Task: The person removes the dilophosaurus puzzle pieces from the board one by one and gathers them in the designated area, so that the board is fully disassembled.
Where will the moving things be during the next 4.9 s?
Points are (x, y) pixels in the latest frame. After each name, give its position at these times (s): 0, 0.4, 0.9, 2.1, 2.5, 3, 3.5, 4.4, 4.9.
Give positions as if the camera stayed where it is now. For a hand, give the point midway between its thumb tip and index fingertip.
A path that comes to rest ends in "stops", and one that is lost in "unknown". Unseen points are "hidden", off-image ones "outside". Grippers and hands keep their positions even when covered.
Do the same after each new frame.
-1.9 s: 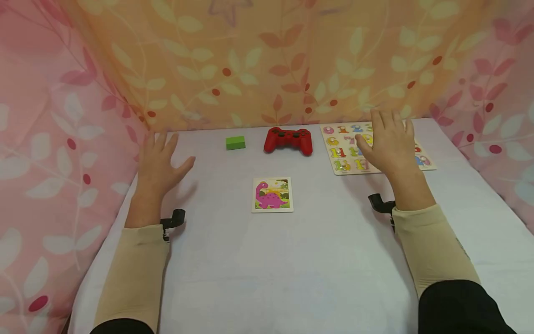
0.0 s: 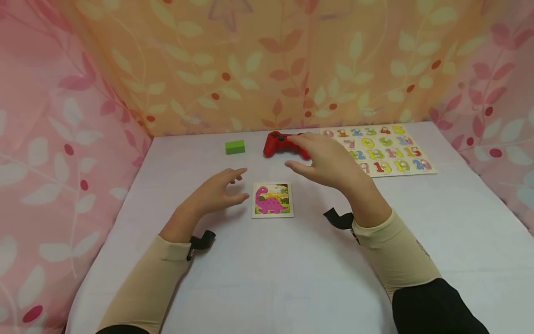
puzzle piece with pink dinosaur head: (261, 190) (261, 190) (261, 190) (261, 188) (261, 187) (259, 185) (256, 180) (279, 156) (301, 149)
left hand: (245, 184) (253, 196) (254, 200) stops
right hand: (287, 152) (265, 175) (260, 193) (261, 190) (260, 188) (260, 186) (258, 181) (281, 158) (307, 149)

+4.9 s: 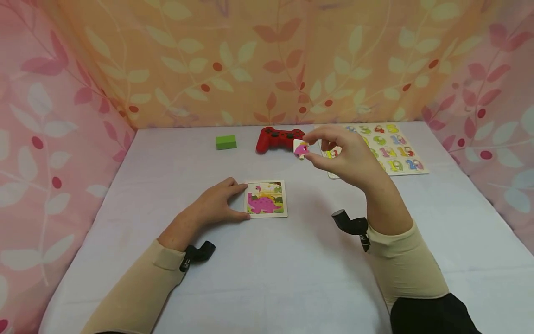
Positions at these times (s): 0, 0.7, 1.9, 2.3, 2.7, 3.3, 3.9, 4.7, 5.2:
puzzle piece with pink dinosaur head: (300, 148) (318, 163) (298, 185) (297, 185) (298, 185) (298, 185) (298, 185) hidden hidden
right hand: (306, 149) (322, 164) (299, 185) (300, 185) (306, 173) (309, 160) (293, 157) (263, 181) (261, 189)

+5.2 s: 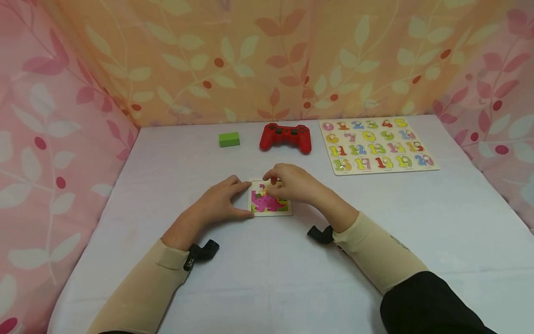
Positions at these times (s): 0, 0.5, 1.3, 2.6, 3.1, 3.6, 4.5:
cream puzzle piece with pink tab: (266, 186) (266, 186) (266, 186) (267, 184) (267, 183) (268, 172) (300, 149)
right hand: (264, 187) (269, 188) (272, 187) (271, 185) (269, 184) (270, 175) (306, 152)

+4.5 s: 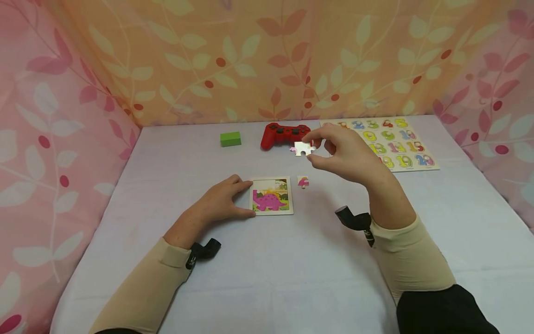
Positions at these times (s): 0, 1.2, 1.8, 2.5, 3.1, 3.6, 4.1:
cream puzzle piece with pink tab: (302, 148) (325, 172) (320, 181) (321, 181) (321, 181) (321, 181) hidden
right hand: (307, 151) (326, 174) (323, 181) (328, 168) (325, 157) (305, 160) (284, 176)

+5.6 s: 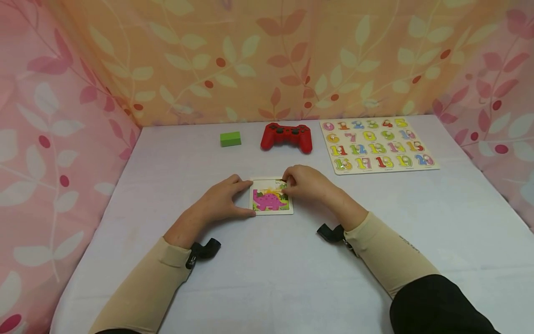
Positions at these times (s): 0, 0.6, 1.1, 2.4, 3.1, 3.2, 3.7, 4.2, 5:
puzzle piece with green foliage: (281, 185) (281, 184) (277, 185) (279, 201) (280, 205) (280, 204) (281, 197) (287, 183) (325, 160)
right hand: (282, 187) (283, 185) (279, 184) (276, 200) (277, 206) (278, 207) (280, 200) (287, 183) (327, 160)

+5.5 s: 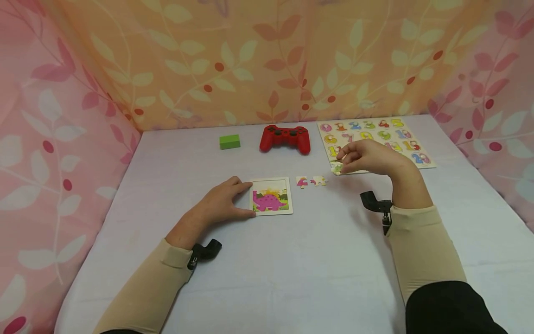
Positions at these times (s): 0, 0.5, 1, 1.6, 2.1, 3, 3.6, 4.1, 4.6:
puzzle piece with green foliage: (336, 166) (338, 178) stops
right hand: (339, 166) (341, 177) (338, 182) (337, 169) (336, 155) (302, 165) (265, 186) (260, 197) (262, 200)

